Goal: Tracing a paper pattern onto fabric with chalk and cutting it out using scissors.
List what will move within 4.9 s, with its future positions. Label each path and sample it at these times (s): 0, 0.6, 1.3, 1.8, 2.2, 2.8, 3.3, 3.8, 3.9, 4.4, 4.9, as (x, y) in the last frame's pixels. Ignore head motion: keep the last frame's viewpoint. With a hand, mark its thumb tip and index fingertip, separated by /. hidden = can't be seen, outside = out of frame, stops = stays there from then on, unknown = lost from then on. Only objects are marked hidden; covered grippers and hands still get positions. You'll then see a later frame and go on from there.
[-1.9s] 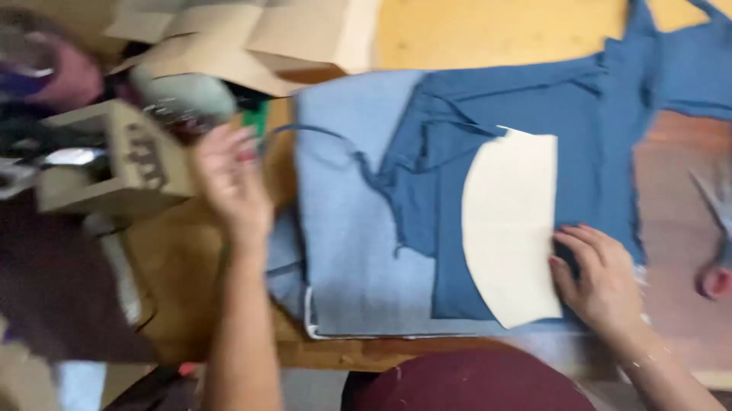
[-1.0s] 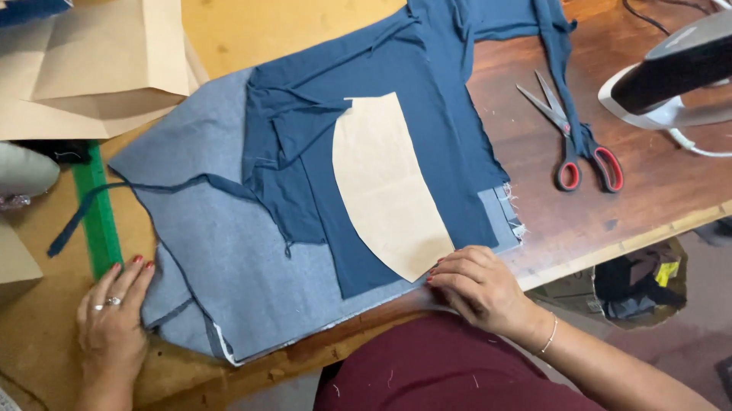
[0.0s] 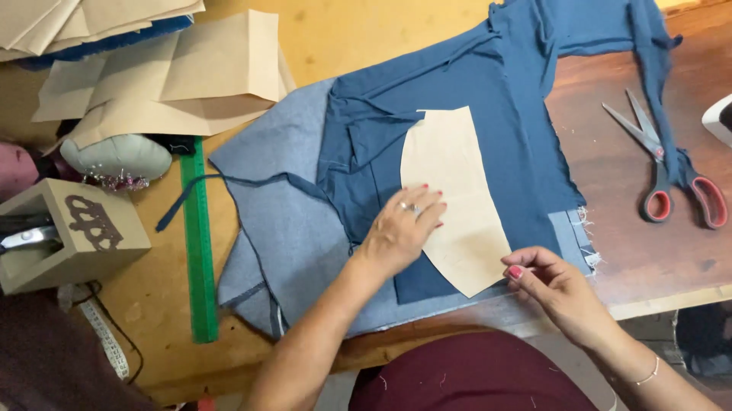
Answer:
curved beige paper pattern: (455, 200) (455, 200) (457, 195) (441, 188) (436, 190) stops
small pink tailor's chalk: (512, 271) (541, 249) (548, 265) (553, 276) (557, 285) (547, 274) (526, 263) (497, 259) (497, 259) hidden hidden
left hand: (439, 215)/(443, 206) (326, 94)/(346, 64) (416, 199)/(416, 203) (397, 195)/(400, 209) (394, 195)/(395, 206) (494, 233)/(480, 189) (499, 236)/(464, 171) (487, 266)/(461, 171) (487, 265)/(461, 171) (481, 263)/(460, 171) (478, 255)/(461, 171)
right hand: (512, 270)/(505, 264) (528, 251)/(519, 240) (504, 253)/(511, 227) (550, 276)/(537, 265) (558, 284)/(542, 278) (548, 277)/(540, 272) (525, 271)/(524, 264) (496, 266)/(499, 256) (497, 269)/(501, 260) (489, 241)/(493, 235) (481, 196)/(485, 190)

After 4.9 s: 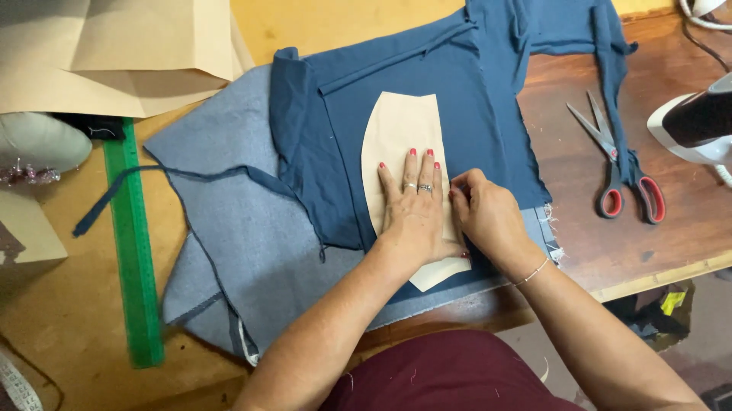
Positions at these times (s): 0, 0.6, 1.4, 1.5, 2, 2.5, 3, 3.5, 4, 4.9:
small pink tailor's chalk: hidden hidden (437, 72) (431, 86) (431, 93) (413, 95) (375, 77) (457, 197) (462, 274) hidden
left hand: (455, 253)/(438, 167) (449, 238)/(431, 136) (415, 189)/(440, 132) (413, 190)/(439, 132) (412, 195)/(438, 133) (416, 186)/(439, 131) (416, 175)/(440, 131) (422, 172)/(436, 135) (448, 242)/(438, 132) (442, 248)/(437, 134)
right hand: (455, 193)/(459, 186) (445, 147)/(450, 144) (444, 72)/(443, 64) (443, 82)/(438, 81) (439, 94)/(440, 90) (427, 97)/(427, 95) (383, 82)/(384, 77) (456, 199)/(455, 191) (473, 279)/(464, 271) (444, 284)/(435, 278)

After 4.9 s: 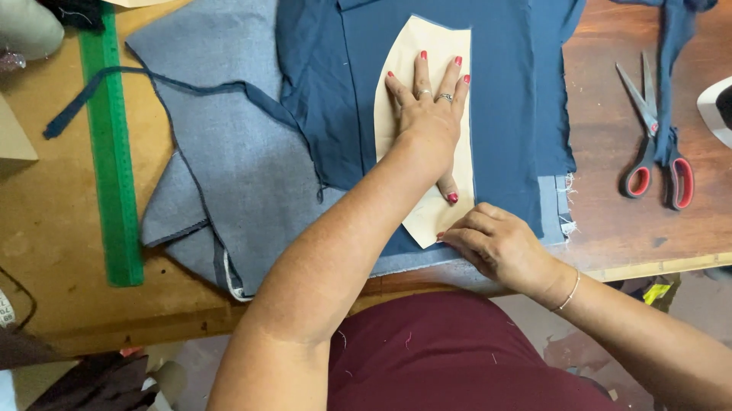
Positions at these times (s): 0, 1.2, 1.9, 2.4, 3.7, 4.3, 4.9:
left hand: (449, 207)/(466, 77) (447, 205)/(467, 79) (431, 155)/(469, 76) (496, 191)/(448, 109) (491, 180)/(435, 116) (489, 190)/(442, 115) (490, 186)/(438, 109)
right hand: (447, 243)/(438, 236) (411, 230)/(405, 221) (469, 130)/(475, 126) (469, 132)/(472, 130) (366, 183)/(370, 175) (365, 103)/(359, 109) (376, 69)/(372, 74)

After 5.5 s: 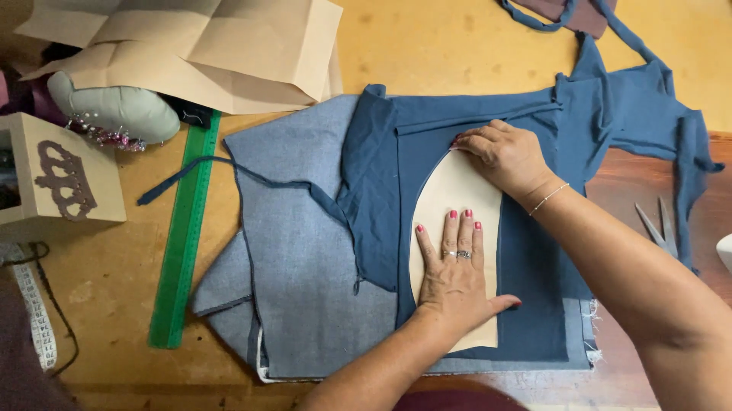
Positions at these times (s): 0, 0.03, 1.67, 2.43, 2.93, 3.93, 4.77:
curved beige paper pattern: (456, 247) (456, 247) (299, 250) (311, 225) stops
green plastic ruler: (185, 227) (185, 227) (185, 227) hidden hidden (539, 333) (528, 380)
left hand: (521, 302)/(478, 224) (521, 302)/(478, 224) (242, 237)/(232, 227) unknown
right hand: (459, 140)/(457, 146) (465, 138)/(462, 144) (478, 330)/(472, 320) outside outside outside outside

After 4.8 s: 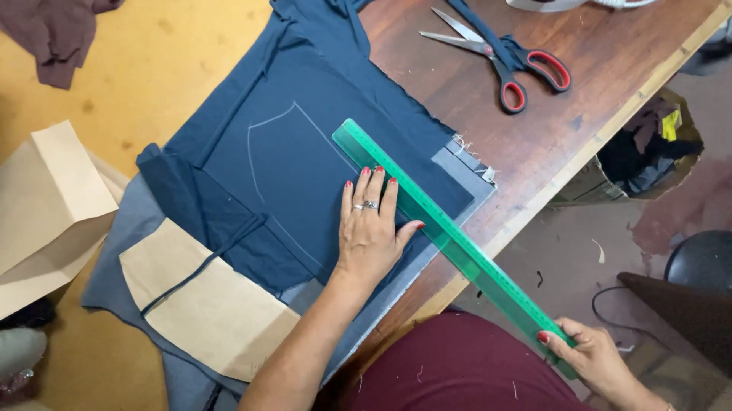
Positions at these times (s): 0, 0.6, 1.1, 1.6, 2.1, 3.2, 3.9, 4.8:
green plastic ruler: (457, 247) (448, 226) stops
small pink tailor's chalk: hidden hidden (577, 259) (466, 214) (469, 207) (455, 206) (447, 205) (337, 100)
left hand: (424, 220)/(394, 181) (430, 223)/(401, 175) (425, 217)/(395, 168) (421, 222)/(391, 167) stops
right hand: (544, 335)/(549, 346) (582, 300)/(570, 288) (573, 258)/(560, 248) (473, 219)/(461, 207) (476, 211)/(468, 200) (460, 211)/(455, 203) (449, 212)/(450, 206) (342, 101)/(343, 96)

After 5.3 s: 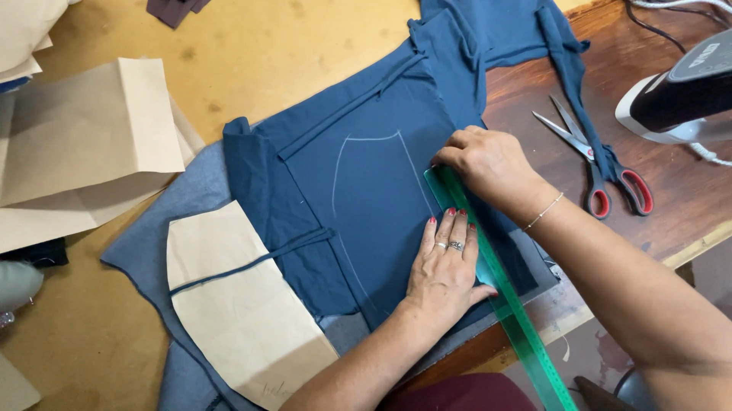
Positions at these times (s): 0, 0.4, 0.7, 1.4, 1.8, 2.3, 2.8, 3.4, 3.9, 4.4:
green plastic ruler: (503, 295) (503, 295) (503, 295) (503, 295) (503, 295) (503, 295) (503, 295) (512, 314) (383, 329) outside
small pink tailor's chalk: (433, 166) (487, 173) (495, 257) hidden hidden hidden hidden (580, 396) (530, 393) outside
left hand: (490, 293)/(472, 228) (492, 298)/(474, 230) (470, 254)/(470, 224) (452, 202)/(465, 186) (463, 194)/(473, 188) (463, 200)/(473, 190) (462, 211)/(467, 195) (454, 211)/(458, 194) outside/(354, 402) outside
right hand: (445, 152)/(446, 164) (489, 179)/(485, 172) (501, 257)/(500, 251) (462, 232)/(456, 228) (442, 201)/(436, 204) (445, 197)/(443, 201) (465, 256)/(460, 252) (579, 395)/(583, 391) (531, 403)/(534, 395) outside

